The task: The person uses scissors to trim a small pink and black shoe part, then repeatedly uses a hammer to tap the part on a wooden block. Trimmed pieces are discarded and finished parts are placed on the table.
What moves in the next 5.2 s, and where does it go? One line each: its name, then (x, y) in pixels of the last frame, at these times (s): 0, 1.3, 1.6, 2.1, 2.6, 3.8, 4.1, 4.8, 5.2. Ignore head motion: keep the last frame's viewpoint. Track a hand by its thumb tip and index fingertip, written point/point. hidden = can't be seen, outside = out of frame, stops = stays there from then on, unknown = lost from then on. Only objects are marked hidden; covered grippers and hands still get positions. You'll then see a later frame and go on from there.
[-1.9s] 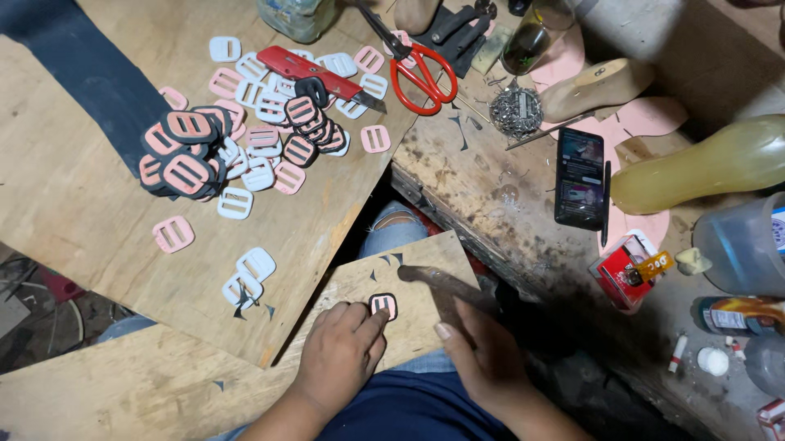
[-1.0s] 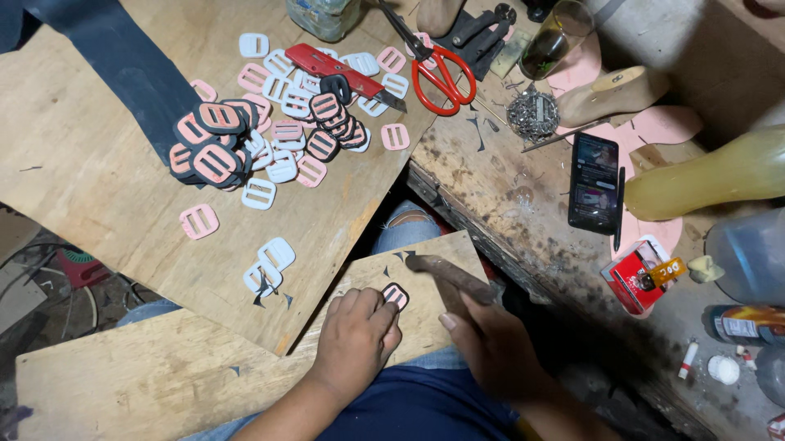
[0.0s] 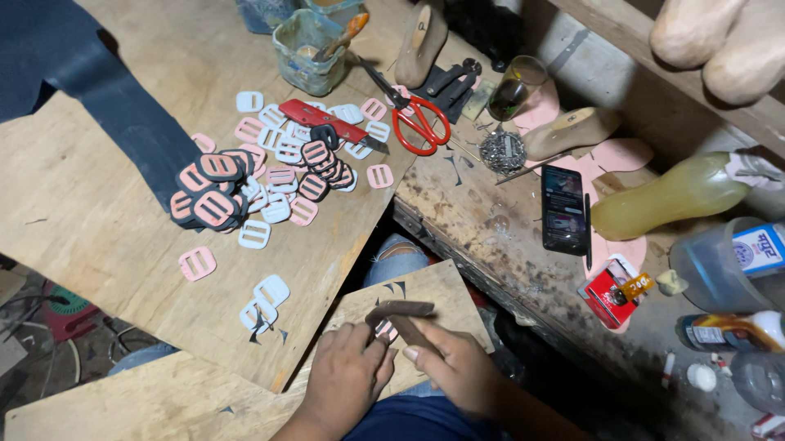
wooden-handled cobbler's hammer: (411, 331) (448, 320) (460, 300) (420, 312) (409, 313) (421, 329) (441, 321) (416, 287) (303, 318)
pink buckle with black backing: (385, 331) (369, 338) (343, 315) (338, 317) (253, 204) (302, 170) stops
pink buckle with black backing: hidden hidden hidden hidden hidden (188, 211) (201, 212) (170, 322) (218, 337)
left hand: (388, 356)/(381, 348) (366, 341)/(370, 330) (343, 325)/(343, 305) (329, 325)/(329, 318) (246, 221)/(238, 209) (206, 220)/(183, 199) (228, 215)/(202, 213) (165, 329)/(168, 318) (220, 343)/(220, 328)
right hand: (419, 358)/(409, 329) (460, 336)/(432, 325) (457, 314)/(436, 297) (416, 327)/(404, 320) (405, 334)/(397, 323) (455, 346)/(430, 339) (454, 303)/(422, 308) (387, 308)/(393, 302) (282, 351)/(298, 312)

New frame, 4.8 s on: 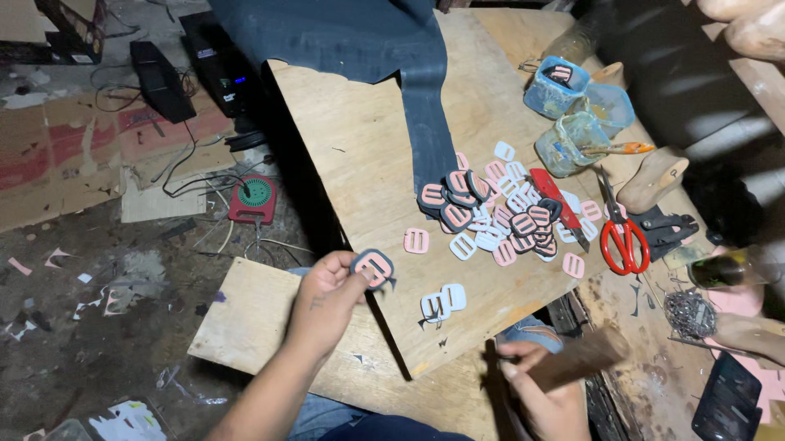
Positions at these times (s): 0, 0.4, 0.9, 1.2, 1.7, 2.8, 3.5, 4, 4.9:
wooden-handled cobbler's hammer: (549, 372) (462, 332) (527, 327) (456, 298) (481, 256) (536, 248) (451, 245) (439, 245) (343, 193)
pink buckle with black backing: (372, 268) (398, 302) (362, 257) (348, 236) stops
left hand: (367, 271)/(370, 264) (397, 307)/(402, 297) (357, 259)/(362, 252) (344, 235)/(348, 227) (349, 232)/(349, 229) (349, 235)/(346, 231) (350, 230)/(350, 227) stops
right hand: (513, 372)/(518, 370) (435, 346)/(456, 325) (486, 321)/(484, 310) (428, 309)/(440, 318) (440, 268)/(435, 259) (502, 258)/(500, 260) (428, 251)/(432, 239) (416, 281)/(427, 267) (360, 224)/(369, 203)

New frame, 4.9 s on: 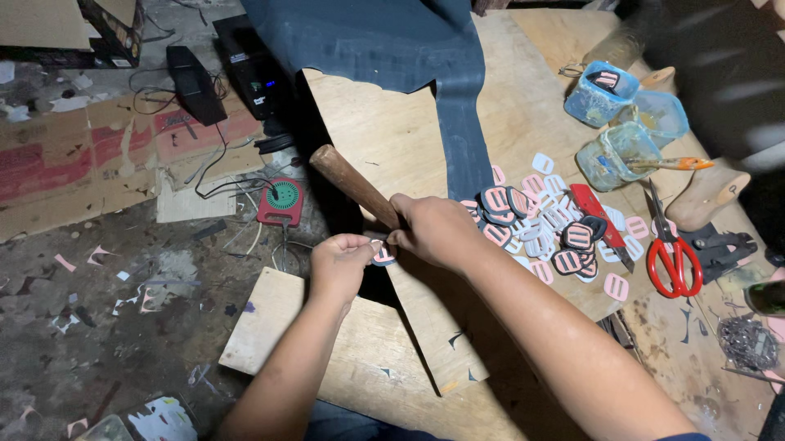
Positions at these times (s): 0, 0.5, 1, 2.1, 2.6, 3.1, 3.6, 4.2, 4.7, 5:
left hand: (381, 240)/(378, 240) (377, 244)/(372, 248) (378, 246)/(374, 245) (377, 252)/(373, 252) (380, 252)/(377, 252) (378, 254)/(372, 256) (376, 251)/(371, 254) stops

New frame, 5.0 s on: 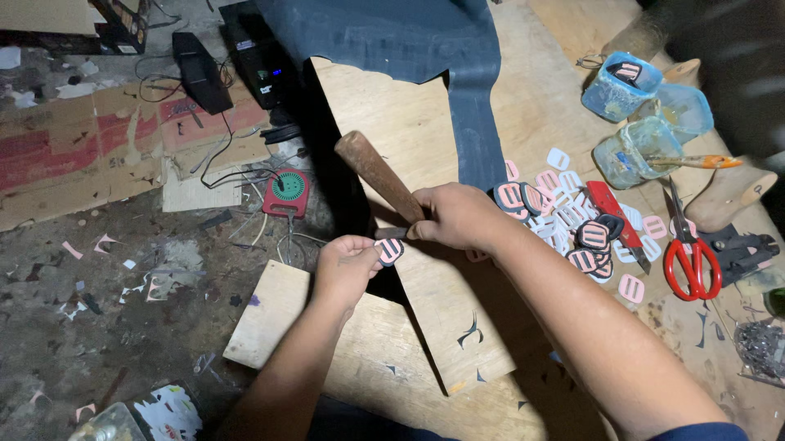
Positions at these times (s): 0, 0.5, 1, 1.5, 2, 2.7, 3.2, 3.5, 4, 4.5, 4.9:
wooden-handled cobbler's hammer: (396, 194) (395, 198) (386, 200) (372, 205) (375, 206) (381, 209) (388, 208) (385, 202) (393, 203) (378, 212) (395, 211)
right hand: (413, 236)/(414, 216) (409, 238)/(409, 216) (409, 240)/(410, 221) (407, 235)/(404, 215) (411, 235)/(406, 216) (413, 243)/(410, 226) (415, 247)/(411, 228) (410, 242)/(409, 223) (415, 245)/(415, 226) (411, 242)/(410, 226) (423, 251)/(417, 232)

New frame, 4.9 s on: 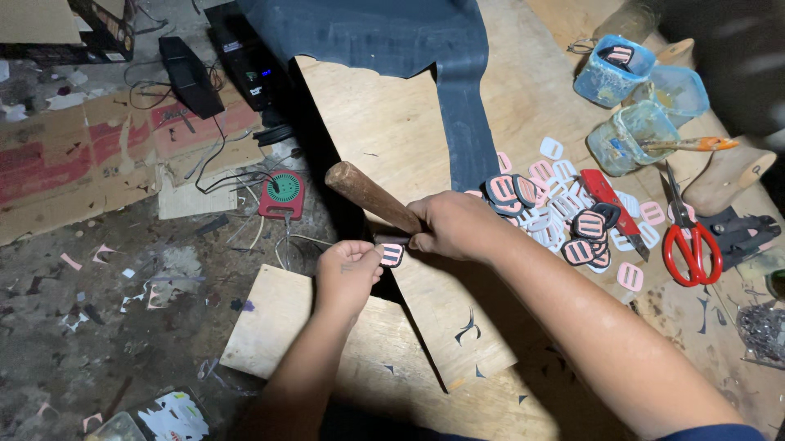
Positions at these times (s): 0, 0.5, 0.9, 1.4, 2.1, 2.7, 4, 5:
wooden-handled cobbler's hammer: (388, 208) (380, 216) (376, 210) (377, 210) (498, 255) outside outside outside
pink buckle with black backing: (389, 255) (392, 256) (391, 254) (393, 253) (395, 251) (532, 400) (546, 407) (534, 402)
left hand: (381, 248)/(378, 250) (381, 247)/(377, 248) (379, 249)/(376, 251) (390, 251)/(384, 249) (388, 253)/(384, 251) (527, 400)/(529, 386) (551, 426)/(554, 414) (536, 427)/(539, 417)
right hand: (418, 247)/(411, 228) (418, 247)/(411, 232) (408, 246)/(408, 229) (407, 244)/(407, 226) (470, 262)/(463, 226) outside/(658, 420) outside/(647, 435) outside/(602, 427)

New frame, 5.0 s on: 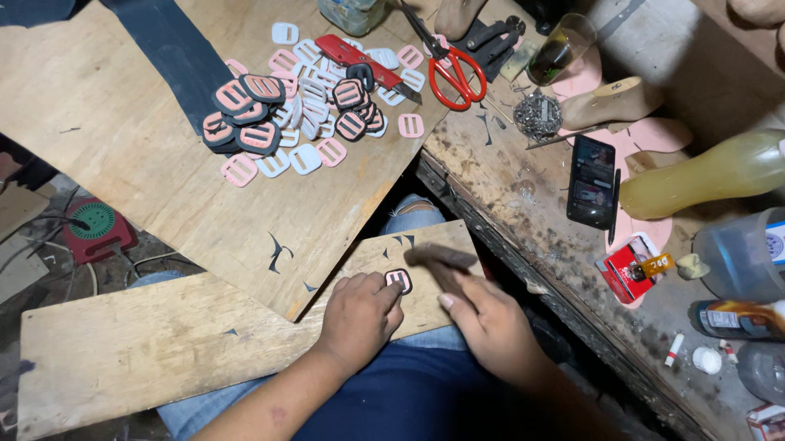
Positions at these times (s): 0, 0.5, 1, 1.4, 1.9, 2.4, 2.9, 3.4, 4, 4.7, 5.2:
wooden-handled cobbler's hammer: (448, 281) (434, 284) (444, 276) (427, 284) (464, 278) (483, 275) (440, 269) (431, 265) (425, 269) (320, 217) (212, 146)
pink buckle with black backing: (397, 282) (399, 288) (400, 277) (399, 278) (385, 267) (376, 263) (350, 225) (337, 106) stops
pink buckle with black backing: (234, 97) (234, 97) (234, 97) (234, 97) (234, 97) (234, 97) (234, 97) (240, 107) (247, 118) (162, 214) (168, 211)
left hand: (399, 302)/(399, 292) (391, 306)/(392, 293) (394, 303)/(392, 294) (396, 301)/(390, 295) (389, 270)/(387, 254) (377, 263)/(380, 260) (346, 227)/(346, 219) (284, 97)/(272, 70) (250, 118)/(249, 120) (149, 213)/(152, 206) (154, 205)/(155, 205)
right hand: (446, 301)/(445, 269) (435, 302)/(431, 263) (443, 297)/(440, 265) (424, 303)/(422, 278) (464, 278)/(451, 274) (479, 282)/(460, 261) (433, 270)/(427, 261) (422, 272)/(421, 256) (413, 282)/(416, 249) (324, 233)/(314, 209) (209, 192)/(224, 170)

